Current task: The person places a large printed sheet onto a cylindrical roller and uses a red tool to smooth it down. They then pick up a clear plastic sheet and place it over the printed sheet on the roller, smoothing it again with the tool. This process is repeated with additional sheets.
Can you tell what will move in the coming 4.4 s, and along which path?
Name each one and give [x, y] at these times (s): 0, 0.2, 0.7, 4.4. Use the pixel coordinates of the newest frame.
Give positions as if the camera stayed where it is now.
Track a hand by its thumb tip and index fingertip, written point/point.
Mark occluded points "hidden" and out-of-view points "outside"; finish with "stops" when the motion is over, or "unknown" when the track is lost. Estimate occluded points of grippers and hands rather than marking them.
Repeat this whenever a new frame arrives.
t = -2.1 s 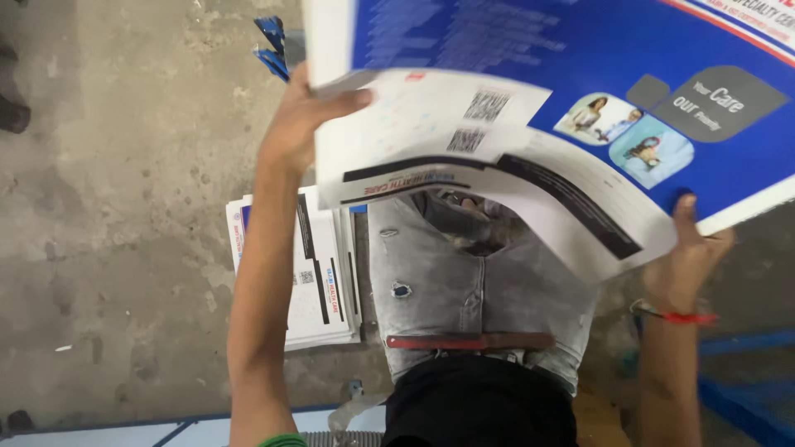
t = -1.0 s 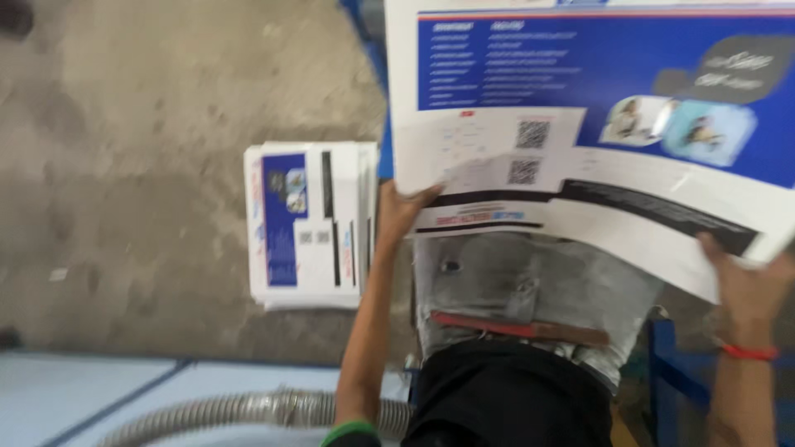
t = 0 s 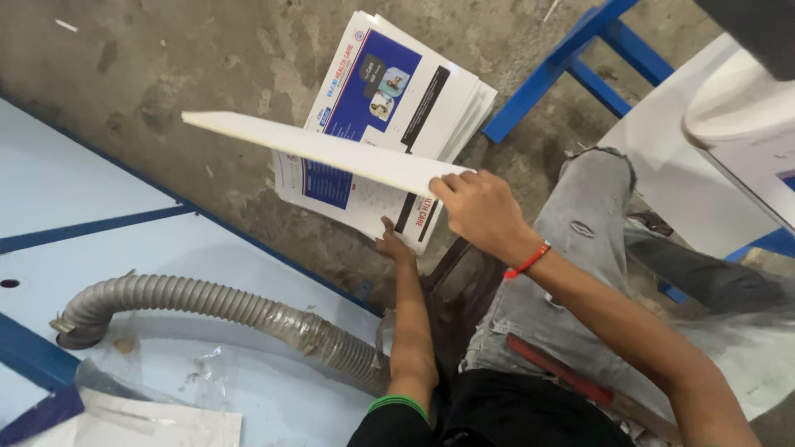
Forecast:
stack of blue and white printed sheets: [348, 159] [360, 136] [382, 133] [581, 205]
long red knife with wooden handle: [590, 389] [590, 389] [590, 389] [785, 266]
left hand: [381, 212]/[375, 212] [377, 210]/[378, 213] [357, 203]/[349, 208] outside
right hand: [450, 202]/[438, 184] [451, 161]/[447, 131] [621, 224]/[622, 222] outside/[782, 242]

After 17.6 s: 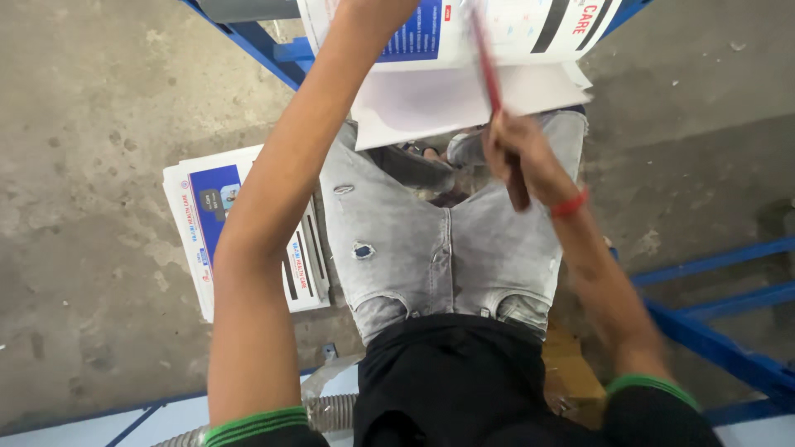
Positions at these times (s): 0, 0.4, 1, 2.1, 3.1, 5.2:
long red knife with wooden handle: [497, 106] [464, 314] [469, 308] stops
stack of blue and white printed sheets: hidden [475, 30] [442, 80] [473, 141] [448, 70] [468, 9]
right hand: [506, 117]/[497, 148] [489, 325]/[479, 296] [575, 119]/[568, 98] [620, 233]/[610, 203] outside outside

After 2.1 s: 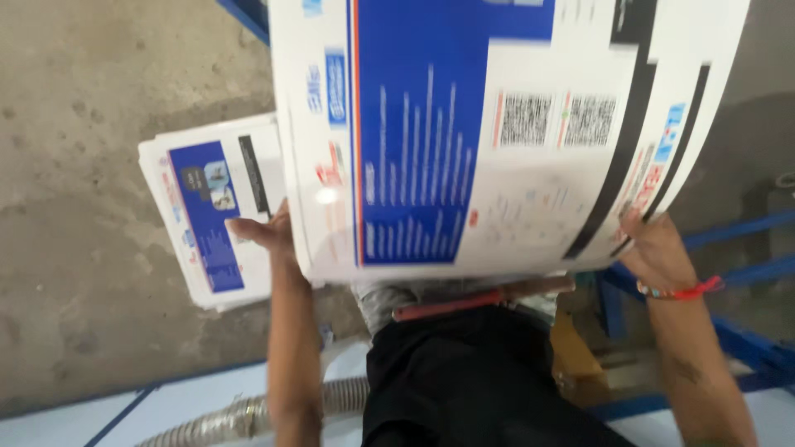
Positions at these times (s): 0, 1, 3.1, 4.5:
long red knife with wooden handle: [487, 297] [487, 297] [487, 297] [590, 202]
stack of blue and white printed sheets: [491, 118] [466, 38] outside [405, 4]
left hand: [238, 227]/[310, 168] [408, 157]/[393, 141] [281, 3]/[279, 2] [591, 141]/[585, 122]
right hand: [633, 216]/[624, 185] outside outside [606, 239]/[624, 224]

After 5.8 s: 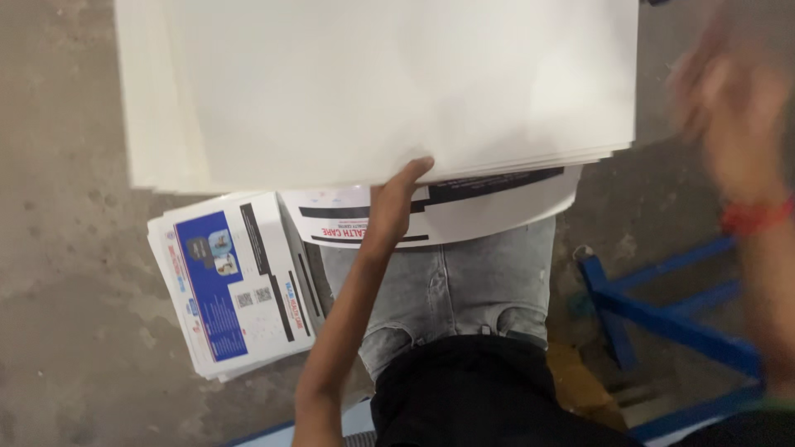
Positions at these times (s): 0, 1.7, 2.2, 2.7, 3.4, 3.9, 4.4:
long red knife with wooden handle: [706, 52] [462, 281] stops
stack of blue and white printed sheets: [379, 81] [438, 108] [453, 119] [463, 120] [464, 147] [435, 85] [451, 88]
left hand: [421, 168]/[428, 165] [312, 160]/[313, 162] [329, 176]/[309, 150] [304, 100]/[315, 99] [303, 207]/[293, 158] [340, 182]/[323, 160] [415, 141]/[423, 114]
right hand: [683, 101]/[680, 94] [591, 207]/[624, 154] [390, 239]/[394, 205] [616, 50]/[610, 35] [630, 127]/[627, 87] [590, 177]/[604, 118] [476, 203]/[402, 190]

